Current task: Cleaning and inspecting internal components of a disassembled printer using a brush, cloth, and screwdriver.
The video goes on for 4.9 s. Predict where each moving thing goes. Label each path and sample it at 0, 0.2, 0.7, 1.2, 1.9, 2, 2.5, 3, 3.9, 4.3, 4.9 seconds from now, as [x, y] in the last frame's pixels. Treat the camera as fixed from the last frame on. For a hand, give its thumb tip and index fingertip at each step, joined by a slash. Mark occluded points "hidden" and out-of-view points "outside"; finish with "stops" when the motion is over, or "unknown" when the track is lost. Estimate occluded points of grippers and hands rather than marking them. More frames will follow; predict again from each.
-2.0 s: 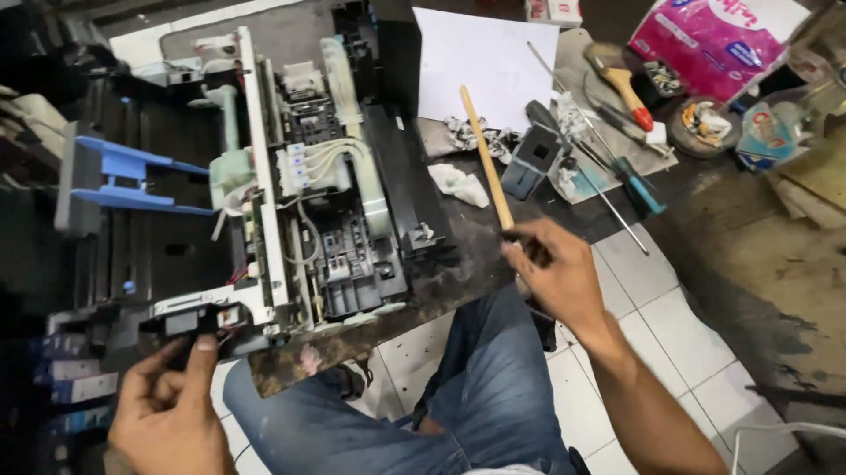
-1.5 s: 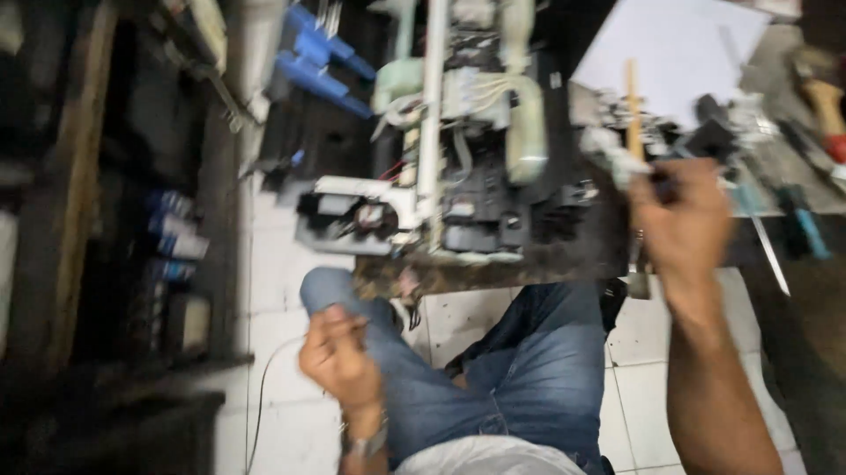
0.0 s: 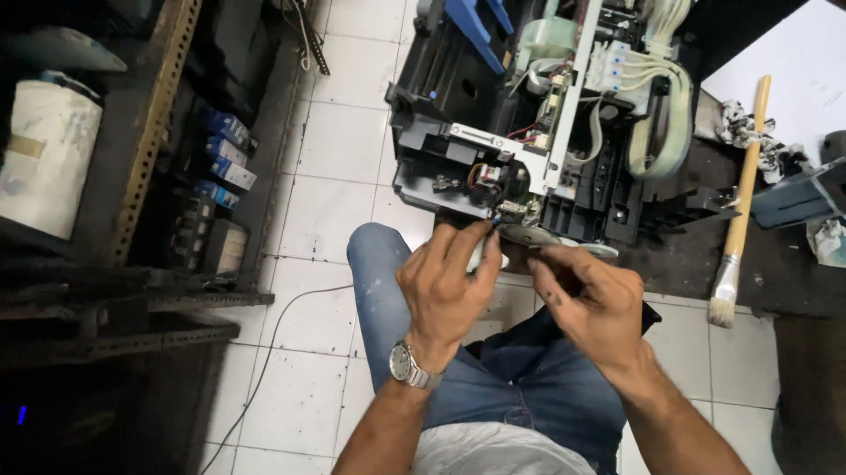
crumpled white ink-stained tissue: [476, 256] [475, 256] [474, 255] [472, 254] [478, 262] [471, 259] [445, 246] [454, 239] [475, 249] [475, 237] [461, 248]
left hand: [490, 232]/[488, 227] [488, 233]/[490, 223] [490, 230]/[493, 225] [485, 226]/[479, 216] [483, 229]/[475, 221] [467, 225]/[458, 217] [431, 222]/[422, 221] [453, 232]/[443, 217] [469, 233]/[464, 224] [474, 227]/[472, 221] [455, 221]/[452, 217]
right hand: [539, 262]/[540, 251] [545, 269]/[549, 257] [537, 277]/[539, 266] [511, 251]/[507, 228] [509, 238]/[497, 225] [508, 239]/[501, 226] [499, 238]/[499, 222] [498, 235]/[497, 223] [499, 238]/[495, 220] [503, 243]/[496, 221] [505, 244]/[499, 227]

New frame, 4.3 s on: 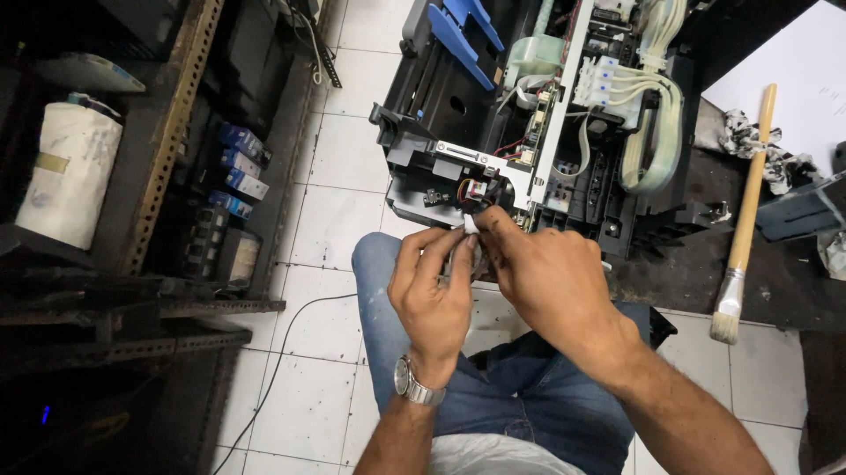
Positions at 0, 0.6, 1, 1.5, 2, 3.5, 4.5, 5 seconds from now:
crumpled white ink-stained tissue: [471, 244] [457, 256] [474, 248] [457, 256] [468, 272] [477, 262] [470, 261] [453, 262]
left hand: [468, 235]/[465, 229] [449, 229]/[446, 225] [468, 234]/[470, 223] [451, 234]/[451, 226] [460, 251]/[451, 229] [464, 235]/[468, 231] [470, 236]/[472, 230] [472, 246]/[472, 229]

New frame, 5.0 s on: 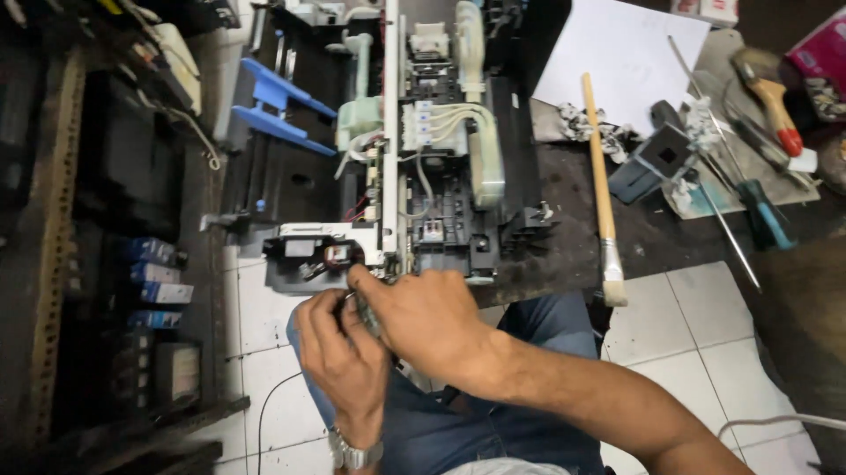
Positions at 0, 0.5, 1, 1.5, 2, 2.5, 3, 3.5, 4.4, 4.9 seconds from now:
crumpled white ink-stained tissue: [366, 314] [316, 323] [578, 200] [585, 167] stops
small black and metal printer part: [312, 270] [312, 270] [312, 270] [312, 270] [308, 277] [319, 302] [329, 304] [324, 307] [330, 302] [327, 312]
left hand: [351, 309]/[343, 294] [304, 313]/[284, 317] [638, 130]/[627, 122] [267, 340]/[245, 343] [290, 299]/[273, 286] [299, 329]/[284, 314] [295, 324]/[297, 306] [299, 328]/[275, 295] [314, 321]/[272, 300] [318, 322]/[274, 310]
right hand: [371, 310]/[369, 275] [390, 303]/[378, 274] [390, 301]/[384, 268] [382, 320]/[361, 284] [364, 303]/[354, 286] [376, 304]/[358, 286] [366, 302]/[355, 286] [375, 308]/[354, 286] [375, 313]/[358, 291] [372, 312]/[355, 293]

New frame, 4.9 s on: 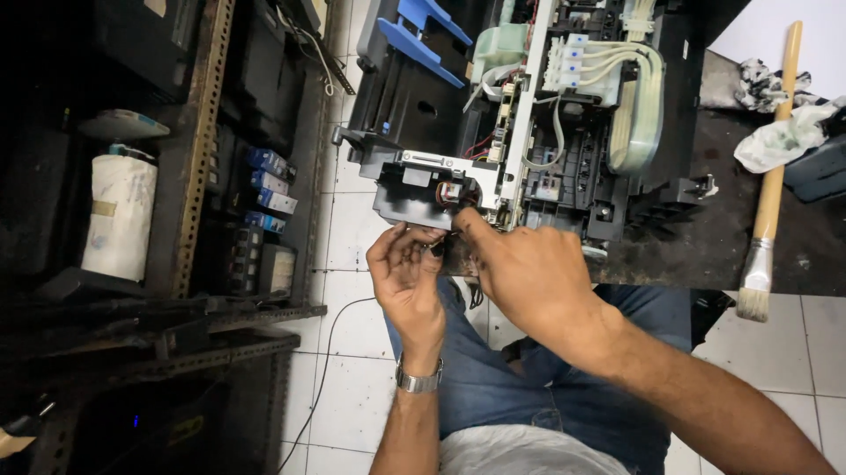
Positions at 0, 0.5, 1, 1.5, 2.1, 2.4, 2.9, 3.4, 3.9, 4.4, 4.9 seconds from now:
small black and metal printer part: [435, 244] [444, 236] [448, 232] [448, 232] [449, 233] [452, 233] [446, 236] [447, 238] stops
left hand: [437, 247]/[400, 226] [440, 240]/[404, 219] [445, 240]/[410, 218] [445, 240]/[410, 219] [446, 238]/[408, 218] [447, 241]/[409, 221] [445, 241]/[413, 228] [445, 240]/[413, 229] [449, 239]/[421, 231] stops

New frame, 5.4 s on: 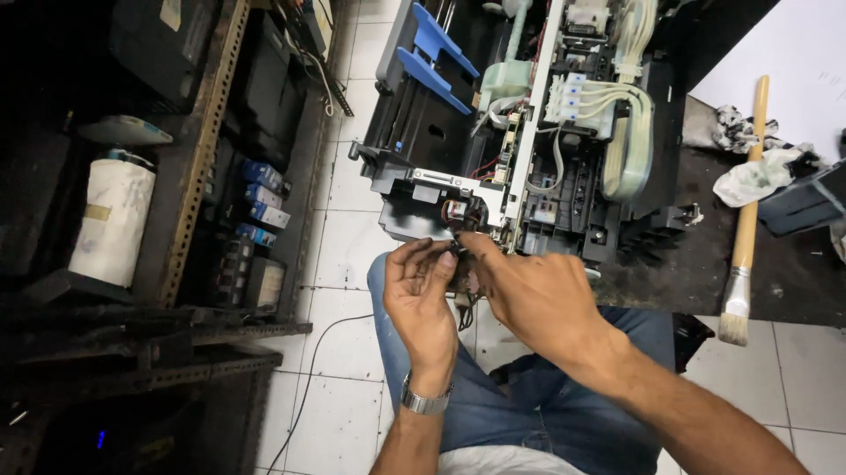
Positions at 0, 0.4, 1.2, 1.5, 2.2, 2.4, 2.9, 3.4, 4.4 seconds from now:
small black and metal printer part: [455, 248] [459, 251] [460, 251] [460, 252] [460, 253] [460, 252] [466, 251] [479, 245] [475, 243]
left hand: [452, 252]/[426, 241] [455, 253]/[434, 244] [453, 256]/[432, 254] [452, 256]/[431, 254] [453, 257]/[434, 256] [456, 257]/[433, 254] [464, 270]/[449, 249] [476, 264]/[465, 246] [474, 258]/[469, 248]
right hand: [492, 275]/[477, 251] [499, 266]/[487, 251] [496, 263]/[485, 253] [498, 267]/[488, 251] [502, 275]/[483, 240] [497, 278]/[474, 247] [510, 296]/[519, 275] [506, 269]/[513, 250] [523, 300]/[532, 283]

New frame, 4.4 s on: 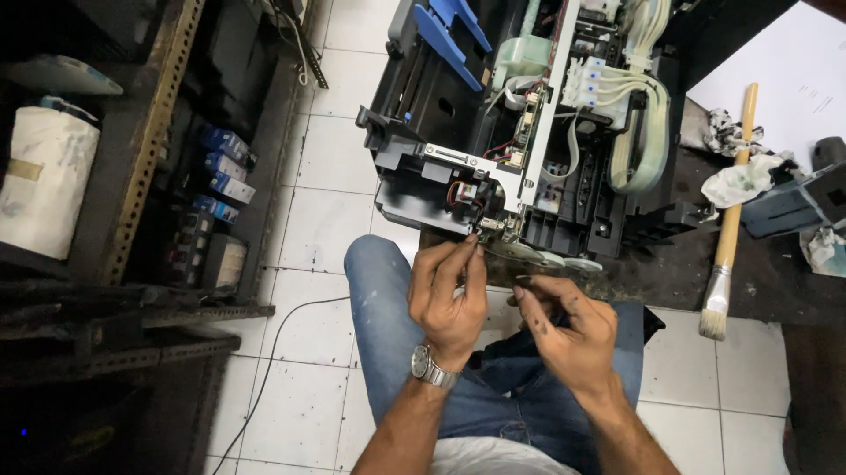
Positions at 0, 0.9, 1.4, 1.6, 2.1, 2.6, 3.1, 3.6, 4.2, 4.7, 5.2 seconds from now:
disassembled black inkjet printer: [546, 102] [546, 102] [546, 102] [546, 102] [546, 102] [546, 102] [546, 102] [546, 102] [538, 115] [554, 125] [543, 124]
left hand: [475, 250]/[473, 241] [477, 254]/[479, 239] [475, 252]/[481, 234] [472, 253]/[479, 235] [477, 255]/[481, 238] [480, 256]/[486, 236] [473, 252]/[481, 237] [466, 249]/[464, 236] [454, 258]/[450, 244] [465, 254]/[466, 240] [470, 258]/[467, 250]
right hand: [521, 297]/[531, 280] [509, 314]/[516, 297] [509, 317]/[512, 299] [509, 319]/[511, 302] [508, 323]/[512, 310] [514, 329]/[518, 314] [535, 330]/[543, 319] [738, 297]/[750, 283] [711, 246]/[714, 213] [695, 298]/[706, 300] [513, 300]/[547, 289]

